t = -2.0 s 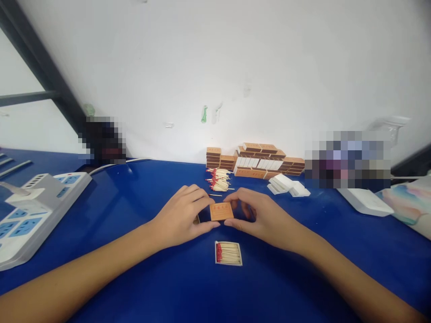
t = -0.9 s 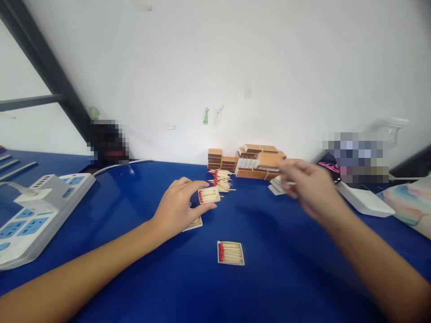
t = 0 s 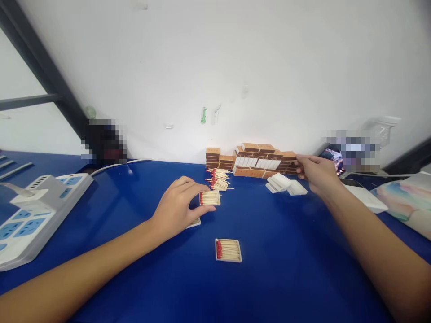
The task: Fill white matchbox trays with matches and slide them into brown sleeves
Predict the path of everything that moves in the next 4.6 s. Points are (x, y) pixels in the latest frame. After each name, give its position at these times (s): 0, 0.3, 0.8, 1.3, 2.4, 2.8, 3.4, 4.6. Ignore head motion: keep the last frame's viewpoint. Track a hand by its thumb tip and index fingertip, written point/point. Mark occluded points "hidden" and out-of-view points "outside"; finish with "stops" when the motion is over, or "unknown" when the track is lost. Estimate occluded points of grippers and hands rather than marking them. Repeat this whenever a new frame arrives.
white matchbox tray: (210, 198) (210, 198) (211, 199) (216, 194) (221, 182) (227, 177) (300, 176) (296, 182)
white matchbox tray: (193, 223) (193, 223) (193, 223) (193, 223) hidden hidden hidden (202, 214)
left hand: (215, 208)/(210, 193) (215, 208)/(210, 192) (216, 210)/(212, 193) (214, 207)/(212, 188) (224, 220)/(218, 207) (224, 218)/(220, 200) (221, 216)/(212, 203) (206, 221)/(207, 208)
right hand: (293, 157)/(295, 160) (295, 156)/(299, 159) (225, 208)/(218, 198) (224, 200)/(221, 197) (229, 179)/(228, 186) (234, 174)/(233, 178) (298, 181)/(301, 180) (219, 217)/(211, 209)

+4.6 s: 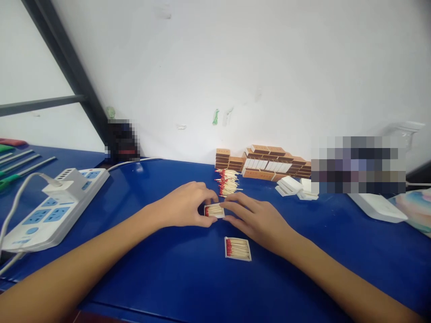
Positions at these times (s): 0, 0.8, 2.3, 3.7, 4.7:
white matchbox tray: (214, 211) (229, 198) (235, 183) (318, 162) hidden
left hand: (216, 219)/(217, 206) (221, 208)/(229, 187) (226, 220)/(227, 208) (224, 214)/(222, 208) (224, 216)/(223, 208)
right hand: (229, 215)/(221, 207) (236, 202)/(237, 201) (243, 182)/(244, 187) (326, 168)/(327, 164) (328, 174)/(327, 169)

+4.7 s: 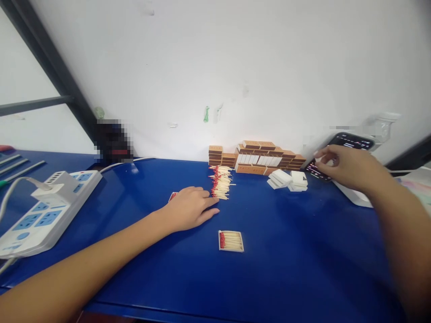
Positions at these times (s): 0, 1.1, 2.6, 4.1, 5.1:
white matchbox tray: (231, 240) (223, 210) (219, 195) (271, 157) (312, 189)
left hand: (218, 210)/(217, 203) (223, 220)/(214, 207) (217, 203)/(215, 189) (223, 205)/(211, 200) (217, 213)/(203, 198)
right hand: (316, 165)/(315, 160) (229, 220)/(227, 213) (225, 194)/(226, 195) (278, 158)/(280, 161) (317, 170)/(325, 177)

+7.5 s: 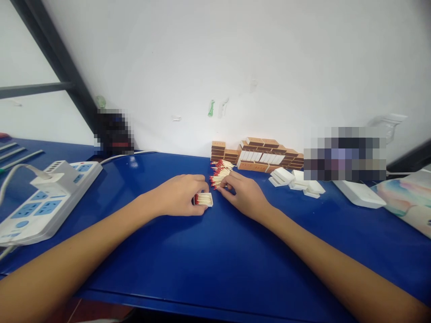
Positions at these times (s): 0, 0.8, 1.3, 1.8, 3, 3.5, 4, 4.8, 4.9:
white matchbox tray: (203, 199) (209, 190) (217, 195) (227, 189) (221, 179) (236, 171) (314, 165) hidden hidden
left hand: (204, 206)/(205, 200) (210, 195)/(217, 179) (217, 199)/(220, 181) (214, 197)/(218, 179) (218, 192)/(219, 166) (221, 196)/(222, 165) (223, 203)/(230, 181) (221, 198)/(226, 180) (220, 194)/(225, 179)
right hand: (221, 188)/(224, 190) (224, 195)/(217, 187) (226, 198)/(224, 196) (235, 193)/(231, 191) (225, 175)/(226, 183) (241, 166)/(243, 174) (309, 170)/(314, 169) (357, 163)/(370, 169) (355, 162)/(366, 168)

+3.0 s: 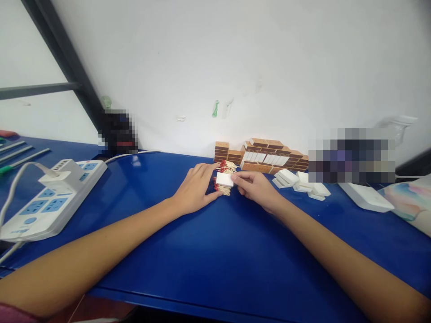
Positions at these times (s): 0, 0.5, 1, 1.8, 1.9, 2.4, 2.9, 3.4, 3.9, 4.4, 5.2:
white matchbox tray: (225, 179) (240, 171) (320, 166) hidden hidden hidden hidden hidden hidden hidden hidden
brown matchbox: (222, 144) (222, 144) (222, 144) (222, 144) (222, 144) (222, 144) (222, 144) (222, 144) (222, 147) (223, 149) (212, 147)
single matchstick: hidden hidden hidden hidden hidden hidden hidden (222, 192) (222, 192) (213, 192) (208, 198)
left hand: (222, 192)/(223, 166) (224, 196)/(226, 166) (227, 204)/(234, 181) (225, 199)/(230, 180) (224, 195)/(229, 179) (222, 192)/(224, 178) (225, 197)/(229, 192) (224, 151)/(223, 138) (220, 151)/(220, 147) (223, 156)/(224, 147) (212, 158)/(209, 147)
right hand: (229, 176)/(230, 184) (246, 166)/(247, 175) (315, 172)/(319, 171) (364, 165)/(378, 172) (362, 165)/(373, 171) (366, 162)/(378, 162) (300, 158)/(304, 161) (229, 210)/(237, 215) (206, 209)/(212, 200) (214, 195)/(215, 198) (212, 198)/(214, 199)

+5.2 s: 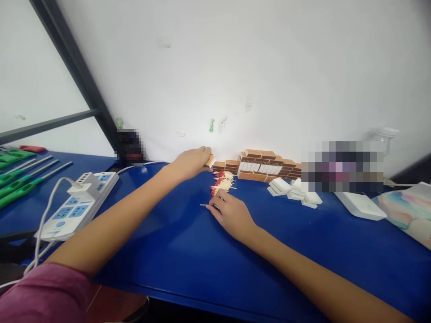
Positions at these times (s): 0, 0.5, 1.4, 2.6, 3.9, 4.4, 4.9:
brown matchbox: (209, 160) (194, 185) (199, 188) (183, 174) (207, 212) (221, 206) (227, 197)
brown matchbox: (211, 164) (196, 189) (201, 192) (186, 178) (212, 218) (209, 212) (217, 217)
single matchstick: (205, 205) (205, 205) (218, 209) (195, 198) hidden hidden hidden
left hand: (209, 169)/(207, 160) (200, 191)/(197, 182) (206, 196)/(200, 184) (188, 177)/(179, 172) (214, 219)/(208, 206) (219, 225)/(212, 208) (226, 236)/(224, 200)
right hand: (209, 206)/(211, 206) (223, 200)/(226, 203) (223, 208)/(217, 205) (216, 201)/(217, 203) (212, 208)/(216, 205) (224, 213)/(220, 205) (230, 205)/(229, 193)

